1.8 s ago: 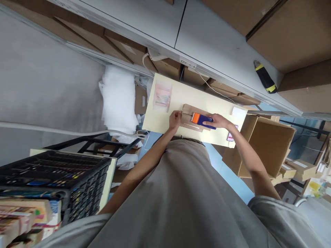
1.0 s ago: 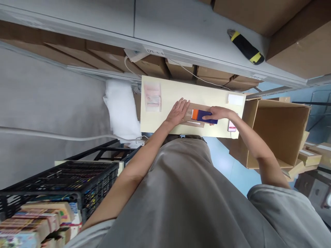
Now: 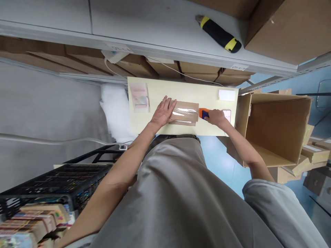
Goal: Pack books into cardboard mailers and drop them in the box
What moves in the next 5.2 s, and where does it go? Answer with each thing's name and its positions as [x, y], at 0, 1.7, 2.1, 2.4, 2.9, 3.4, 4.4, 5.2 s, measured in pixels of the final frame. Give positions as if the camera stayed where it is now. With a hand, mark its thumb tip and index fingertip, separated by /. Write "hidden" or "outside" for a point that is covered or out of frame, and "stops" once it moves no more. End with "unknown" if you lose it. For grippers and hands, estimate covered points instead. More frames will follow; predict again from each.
orange and blue tape dispenser: [205, 114] [150, 3] stops
small cardboard mailer box: [183, 113] [174, 111] [174, 113] [173, 111] [176, 107] [171, 105] [174, 110] [168, 106]
left hand: [176, 121]/[175, 100] [172, 110]/[161, 107] [162, 108]/[161, 105] [155, 108]/[158, 103] [160, 121]/[164, 115] [146, 97]/[156, 99] [153, 112]/[152, 111] [162, 113]/[165, 109]
right hand: [206, 117]/[211, 119] [179, 109]/[195, 103] [191, 111]/[196, 105] [191, 111]/[194, 106] [186, 121]/[192, 116] [194, 106]/[191, 106] [197, 111]/[198, 113] [184, 106]/[180, 101]

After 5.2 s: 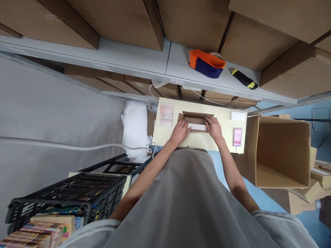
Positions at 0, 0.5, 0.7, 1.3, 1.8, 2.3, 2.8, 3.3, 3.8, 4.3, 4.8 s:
pink book in white foam sleeve: [167, 114] [167, 114] [167, 114] [167, 114] [166, 112] [172, 113] [200, 123] [195, 126] stops
left hand: [190, 127]/[191, 124] [187, 135]/[190, 134] [188, 135]/[191, 134] [159, 116]/[158, 112] [163, 117]/[163, 118] [164, 120]/[166, 119] [197, 125]/[202, 118] [190, 127]/[193, 125] [191, 128]/[194, 126] [181, 129]/[182, 128] [187, 134]/[188, 127]
right hand: [208, 122]/[204, 118] [209, 122]/[206, 115] [208, 123]/[207, 116] [163, 125]/[165, 119] [162, 122]/[166, 119] [168, 122]/[180, 113] [207, 126]/[201, 123] [200, 128]/[199, 124] [200, 128]/[199, 127] [212, 128]/[211, 127] [205, 136]/[204, 131]

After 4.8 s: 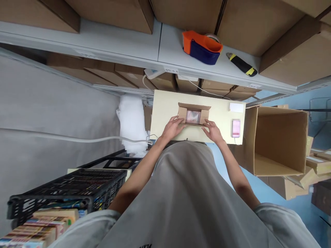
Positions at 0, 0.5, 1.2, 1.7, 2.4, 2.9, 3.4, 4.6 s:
orange and blue tape dispenser: [202, 48] [202, 48] [202, 48] [200, 45] [190, 93] [188, 112] [190, 115] [191, 113]
small cardboard mailer box: [193, 116] [194, 116] [191, 116] [159, 136] [159, 136] [159, 136] [159, 136] [184, 114]
left hand: [185, 127]/[185, 119] [184, 117]/[186, 114] [181, 114]/[180, 113] [191, 50]/[198, 48] [179, 109]/[179, 103] [164, 111]/[162, 91] [178, 113]/[176, 112] [176, 112]/[174, 114]
right hand: [203, 128]/[202, 123] [205, 119]/[204, 114] [206, 117]/[204, 117] [202, 54]/[207, 45] [179, 107]/[182, 101] [184, 126]/[185, 121] [190, 128]/[192, 122] [192, 119]/[201, 120]

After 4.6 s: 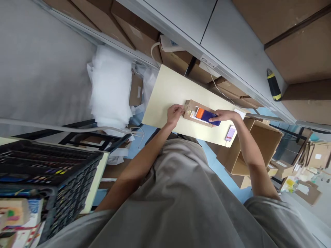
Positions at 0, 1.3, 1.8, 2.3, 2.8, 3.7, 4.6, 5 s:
orange and blue tape dispenser: [206, 116] [210, 123] [233, 132] [218, 127] [226, 117] [255, 55] stops
small cardboard mailer box: [198, 114] [201, 119] [204, 118] [203, 118] [193, 114] [202, 119] [194, 114] [199, 106]
left hand: [185, 106]/[182, 107] [190, 110]/[188, 110] [191, 110]/[188, 110] [191, 110]/[188, 110] [180, 105]/[177, 100] [199, 100]/[201, 90] [177, 107]/[177, 107] [178, 108]/[179, 104]
right hand: [208, 124]/[213, 126] [208, 132]/[212, 129] [237, 139]/[237, 139] [219, 133]/[219, 133] [228, 124]/[229, 120] [238, 90]/[251, 72] [204, 119]/[205, 115] [210, 120]/[209, 119]

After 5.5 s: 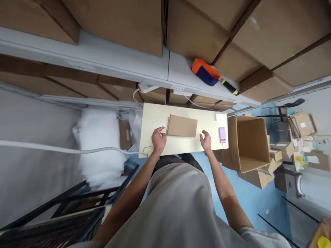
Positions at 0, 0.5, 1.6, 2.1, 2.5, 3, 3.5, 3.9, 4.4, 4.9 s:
orange and blue tape dispenser: [206, 72] [205, 69] [209, 143] [225, 149] [227, 151] [214, 148] [210, 136] [207, 134] [206, 135] [197, 141]
left hand: [163, 133]/[167, 127] [190, 108]/[194, 102] [213, 155]/[206, 149] [230, 160]/[229, 156] [229, 162]/[230, 161] [213, 157]/[210, 156] [185, 139]/[184, 140] [182, 133]/[182, 134] [179, 132]/[174, 132] unknown
right hand: [201, 133]/[202, 131] [208, 78]/[211, 70] [212, 153]/[208, 147] [223, 151]/[219, 149] [225, 152]/[221, 151] [217, 152]/[214, 149] [212, 141]/[212, 138] [209, 139]/[209, 136] [207, 140]/[207, 138] [199, 146]/[199, 143]

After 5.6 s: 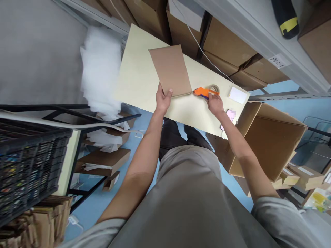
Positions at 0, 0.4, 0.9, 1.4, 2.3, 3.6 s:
orange and blue tape dispenser: [206, 92] [182, 102] [193, 116] [205, 99] [209, 108] outside
small cardboard mailer box: [171, 70] [176, 77] [177, 84] [177, 85] [166, 82] [170, 90]
left hand: [174, 87]/[167, 78] [167, 79]/[160, 67] [171, 77]/[163, 66] [174, 76]/[171, 70] [193, 95]/[191, 88] [220, 52]/[234, 17]
right hand: [206, 100]/[209, 96] [187, 107]/[185, 105] [195, 119]/[196, 120] [207, 103]/[208, 102] [211, 113]/[210, 112] [238, 10]/[241, 1]

